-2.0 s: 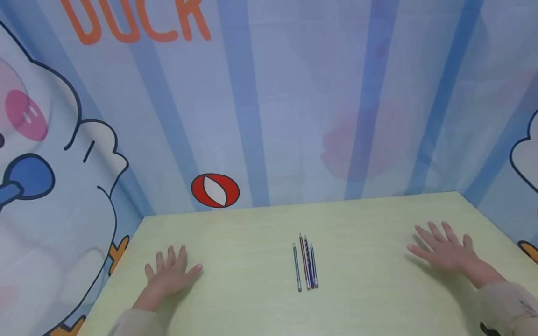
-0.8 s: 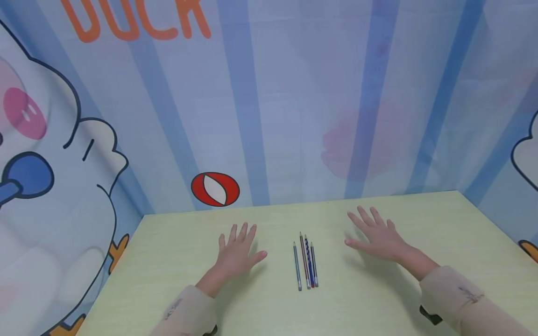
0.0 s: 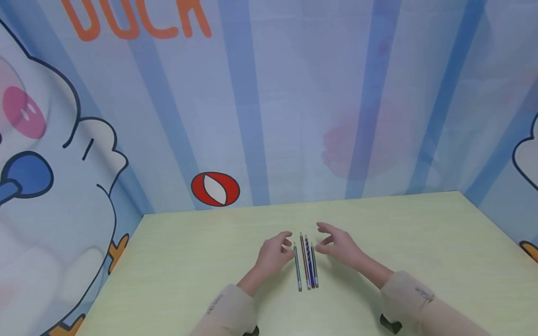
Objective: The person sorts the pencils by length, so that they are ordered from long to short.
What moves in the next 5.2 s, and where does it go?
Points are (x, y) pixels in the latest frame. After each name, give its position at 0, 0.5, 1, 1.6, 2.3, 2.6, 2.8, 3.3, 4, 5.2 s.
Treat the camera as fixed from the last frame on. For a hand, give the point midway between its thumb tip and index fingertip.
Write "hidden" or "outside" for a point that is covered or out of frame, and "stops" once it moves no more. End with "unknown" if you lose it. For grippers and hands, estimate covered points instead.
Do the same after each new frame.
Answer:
red striped pencil: (305, 260) (305, 260) (305, 260) (304, 260) (304, 260) (304, 259) (305, 259) (305, 257) (305, 245) (265, 247)
blue patterned pencil: (309, 261) (309, 261) (310, 261) (312, 262) (315, 263) (317, 263) (317, 263) (318, 261) (319, 248) (311, 261)
short dark pencil: (314, 265) (314, 265) (318, 266) (321, 269) (326, 272) stops
left hand: (291, 236) (300, 243) (304, 250) (304, 252) (305, 256) (306, 255) (305, 256) (305, 255) (303, 241) (266, 242)
right hand: (312, 229) (304, 237) (302, 241) (303, 244) (304, 246) (306, 247) (306, 247) (308, 241) (311, 229) (304, 240)

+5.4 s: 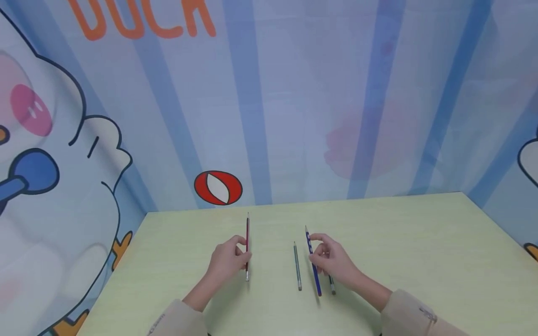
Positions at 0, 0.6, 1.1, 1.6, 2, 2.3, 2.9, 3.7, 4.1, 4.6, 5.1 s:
red striped pencil: (247, 247) (221, 270) (219, 274) stops
blue patterned pencil: (313, 261) (314, 264) (312, 267) (289, 269) (262, 267) (249, 268) (239, 275) (235, 277) (229, 277) stops
left hand: (251, 244) (225, 263) stops
right hand: (306, 240) (305, 243) (304, 245) (283, 247) (258, 245) (248, 246) (237, 255) (235, 257) (231, 257) (230, 257) (238, 258)

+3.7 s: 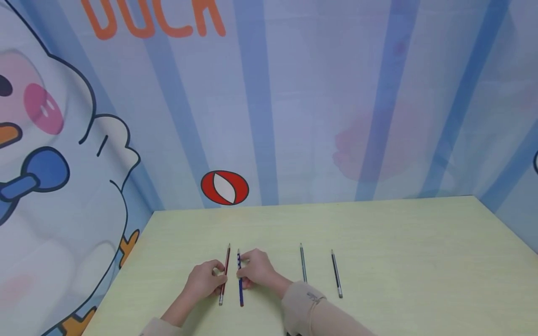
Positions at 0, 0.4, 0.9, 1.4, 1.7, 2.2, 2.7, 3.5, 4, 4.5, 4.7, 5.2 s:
teal striped pencil: (303, 267) (303, 267) (303, 267) (303, 267) (303, 267) (303, 267) (303, 267) (304, 268) (304, 268) (304, 268) (304, 269) (307, 256)
short dark pencil: (336, 273) (336, 273) (336, 273) (336, 273) (336, 273) (336, 273) (336, 273) (337, 274) (337, 274) (337, 273) (338, 273) (335, 258)
left hand: (229, 266) (229, 266) (230, 266) (229, 267) (231, 259) (256, 249) (286, 249) (303, 253) (303, 256) (302, 262) (302, 263) (304, 247)
right hand: (241, 257) (237, 257) (236, 257) (244, 259) (258, 256) (290, 248) (318, 240) (327, 252) (328, 253) (329, 253) (329, 253) (329, 240)

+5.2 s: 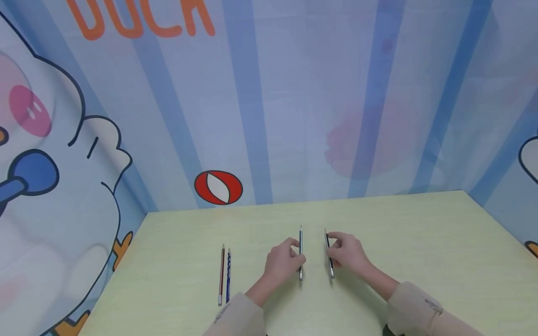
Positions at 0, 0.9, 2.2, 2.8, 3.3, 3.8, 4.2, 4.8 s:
teal striped pencil: (301, 253) (307, 257) (242, 257) (235, 270) (237, 272) (235, 274) stops
short dark pencil: (329, 254) (316, 259) (316, 262) (317, 263) (319, 262) (318, 263) (318, 263) (306, 260)
left hand: (298, 245) (305, 247) (245, 250) (238, 260) stops
right hand: (323, 237) (309, 242) (309, 245) stops

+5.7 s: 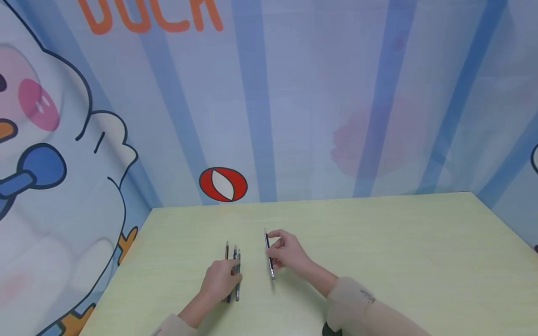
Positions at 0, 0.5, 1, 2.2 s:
short dark pencil: (269, 254) (255, 265) (254, 271) (246, 276)
right hand: (267, 238) (253, 248) (251, 254) (247, 256)

